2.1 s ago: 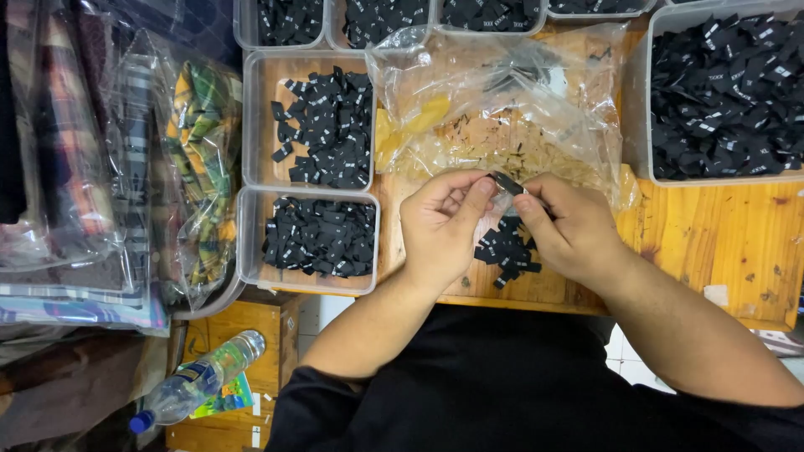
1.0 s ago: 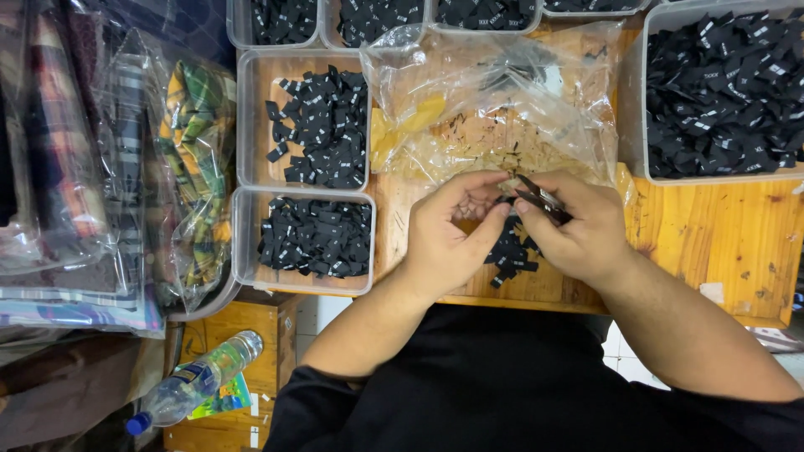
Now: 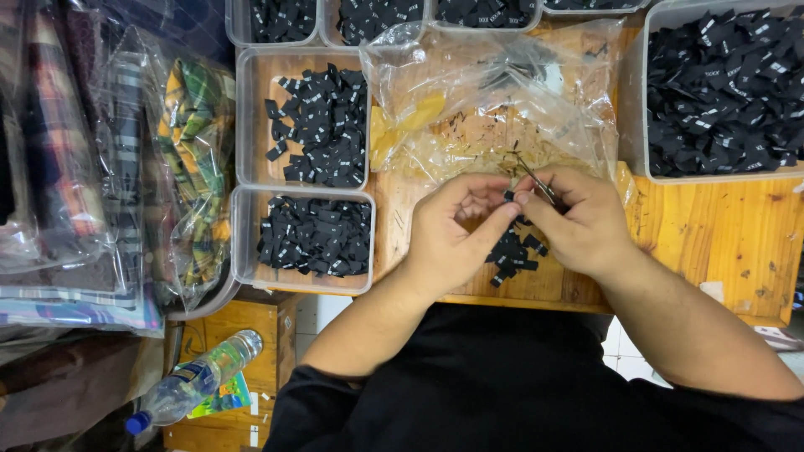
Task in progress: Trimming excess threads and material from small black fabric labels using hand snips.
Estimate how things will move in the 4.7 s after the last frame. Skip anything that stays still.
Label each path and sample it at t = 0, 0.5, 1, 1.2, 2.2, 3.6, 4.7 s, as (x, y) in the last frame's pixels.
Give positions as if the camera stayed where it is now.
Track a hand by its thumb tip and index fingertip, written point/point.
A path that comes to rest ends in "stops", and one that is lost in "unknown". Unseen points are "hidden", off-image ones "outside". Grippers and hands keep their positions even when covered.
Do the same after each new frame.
black metal thread snips: (543, 188) (538, 201) (516, 201) stops
small black fabric label: (510, 196) (496, 189) (488, 190) stops
left hand: (514, 204)/(509, 179) (490, 191)/(493, 183) (484, 190)/(488, 181) stops
right hand: (521, 190)/(517, 191) (520, 206)/(515, 198) (517, 203)/(516, 207) stops

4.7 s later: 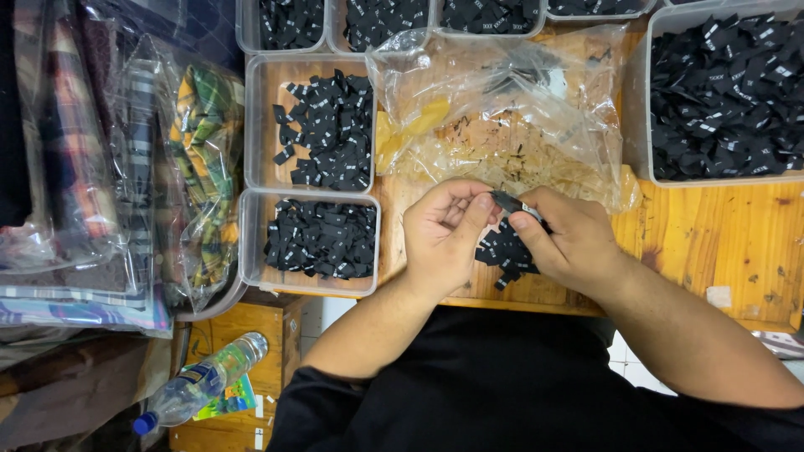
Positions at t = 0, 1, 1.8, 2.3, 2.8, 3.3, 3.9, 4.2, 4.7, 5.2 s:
black metal thread snips: (516, 206) (516, 206) (514, 198) (517, 179) (511, 201) (510, 200) (519, 180) (533, 192) (538, 206) (538, 213)
small black fabric label: (491, 193) (492, 197) (493, 190) (493, 185) (485, 188) (486, 189) (491, 183) (490, 182) (465, 95) outside
left hand: (488, 196)/(491, 187) (488, 200)/(492, 191) (490, 196)/(495, 191) (491, 193)/(492, 177) (483, 194)/(486, 185) (482, 193)/(486, 186) (482, 191)/(490, 178) (473, 197)/(491, 176) (485, 235)/(496, 228) outside
right hand: (522, 208)/(518, 215) (520, 206)/(518, 215) (518, 202)/(517, 218) (533, 188)/(520, 206) (516, 204)/(512, 213) (512, 202)/(512, 212) (526, 183)/(512, 191) (512, 195)/(511, 182) (522, 212)/(530, 187) (524, 223)/(533, 189)

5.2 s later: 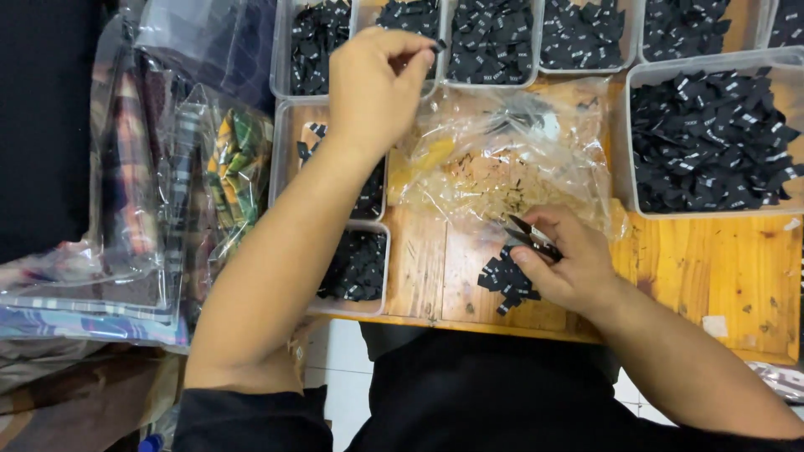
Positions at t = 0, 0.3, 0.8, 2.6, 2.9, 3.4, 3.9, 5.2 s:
black metal thread snips: (534, 241) (533, 245) (535, 243) (563, 230) (557, 235) (555, 234) (524, 239) (526, 214)
small black fabric label: hidden hidden hidden hidden hidden (489, 270) (491, 253) (491, 210)
left hand: (425, 53)/(435, 45) (443, 45)/(452, 35) (407, 130)/(415, 155) (481, 300)/(492, 288) (486, 284)/(487, 268) (487, 273)/(490, 270) (482, 257)/(481, 246) (477, 216)/(491, 201)
right hand: (520, 249)/(529, 219) (516, 255)/(525, 223) (511, 246)/(520, 219) (542, 224)/(533, 222) (537, 227)/(530, 223) (536, 224)/(526, 222) (508, 250)/(506, 243) (540, 222)/(524, 233)

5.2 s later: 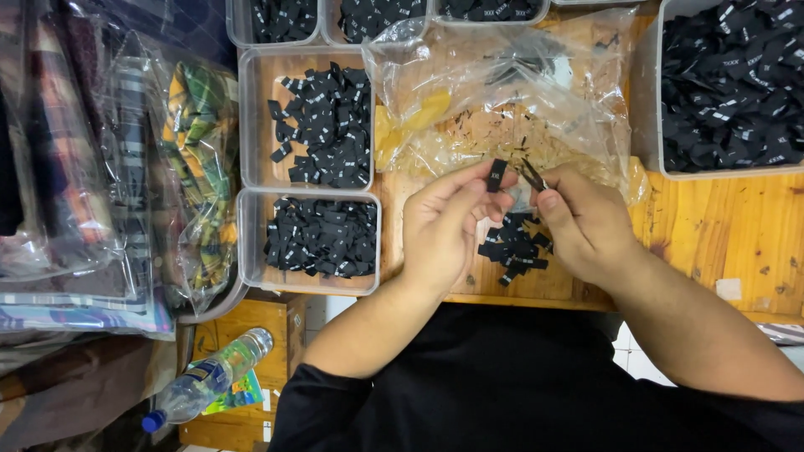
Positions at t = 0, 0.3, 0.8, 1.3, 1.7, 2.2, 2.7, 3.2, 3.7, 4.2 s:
black metal thread snips: (534, 177) (539, 176) (557, 184) (556, 201) (568, 201) (571, 209) (571, 208) (566, 201) (556, 204) (572, 186)
small black fabric label: (496, 175) (497, 172) (484, 197) hidden hidden hidden hidden hidden hidden hidden
small black fabric label: hidden hidden hidden hidden hidden hidden (500, 247) (502, 240) (511, 212) (525, 205)
left hand: (480, 182)/(496, 163) (466, 189)/(492, 161) (484, 213)/(487, 182) outside (402, 76)/(405, 60) (498, 260)/(505, 247) (495, 254)/(509, 236) (505, 249)/(504, 231) (503, 222)/(501, 202) (506, 225)/(511, 197)
right hand: (551, 186)/(531, 198) (558, 184)/(534, 200) (571, 195)/(545, 201) (556, 218)/(541, 207) (564, 216)/(552, 202) (557, 214)/(550, 206) (554, 213)/(550, 207) (542, 206)/(541, 199) (533, 210)/(524, 198) (538, 196)/(537, 191)

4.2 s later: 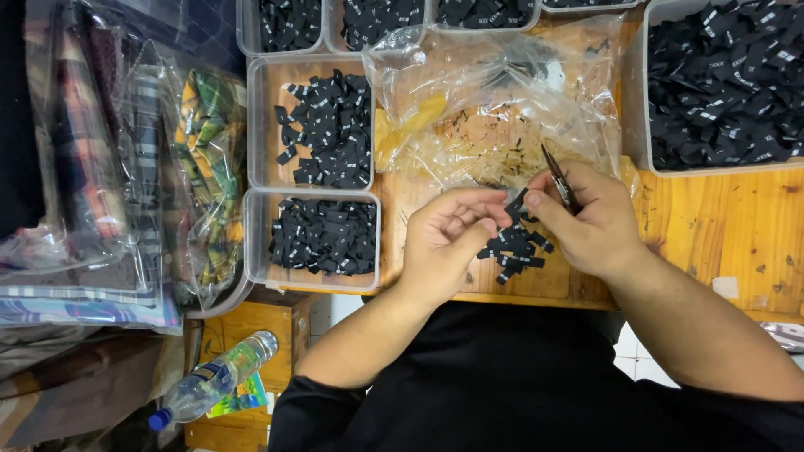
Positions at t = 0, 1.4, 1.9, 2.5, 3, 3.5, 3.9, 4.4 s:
black metal thread snips: (560, 183) (526, 221) (560, 192) (553, 198) (513, 186) (514, 194) stops
small black fabric label: (516, 202) (494, 217) (521, 186) (487, 187) (495, 178) (497, 184) stops
left hand: (497, 221)/(501, 194) (490, 221)/(492, 191) (522, 208)/(515, 186) (489, 191)/(485, 185) (489, 183)/(491, 169) (489, 186)/(491, 177) stops
right hand: (528, 193)/(528, 189) (506, 217)/(500, 198) (528, 198)/(535, 187) (530, 194)/(524, 200) (528, 193)/(511, 201) (528, 199)/(520, 212) stops

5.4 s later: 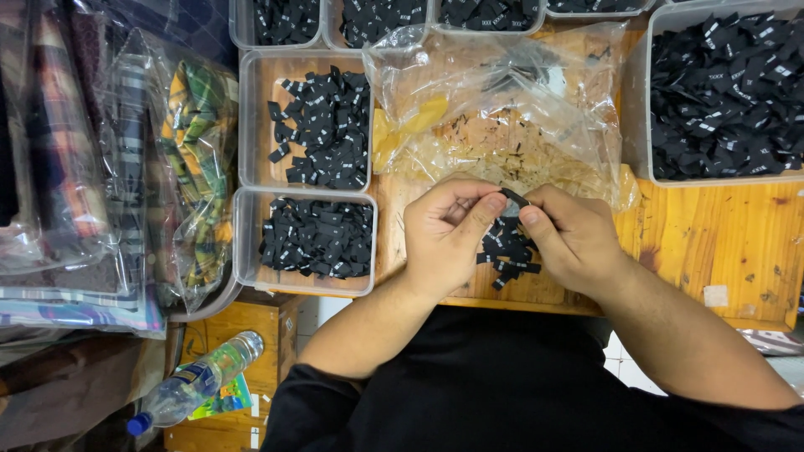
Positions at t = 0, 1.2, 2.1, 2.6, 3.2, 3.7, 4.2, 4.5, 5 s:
black metal thread snips: (515, 197) (519, 196) (545, 188) (547, 198) (553, 210) (539, 215) (539, 209) (545, 206) (551, 211)
small black fabric label: (502, 192) (506, 196) (474, 193) hidden hidden hidden hidden hidden hidden
small black fabric label: hidden hidden hidden hidden hidden (482, 260) (478, 234) (494, 202) (509, 204)
left hand: (496, 194)/(496, 185) (503, 196)/(501, 189) (450, 218)/(466, 189) (334, 168)/(334, 153) (472, 265)/(480, 246) (478, 265)/(472, 262) (473, 241)/(469, 238) (487, 205)/(487, 186) (502, 208)/(517, 204)
right hand: (531, 198)/(521, 220) (536, 201)/(524, 221) (558, 196)/(536, 212) (553, 213)/(541, 211) (541, 218)/(547, 196) (519, 219)/(534, 187) (531, 211)/(535, 186) (537, 208)/(536, 182) (531, 215)/(523, 209)

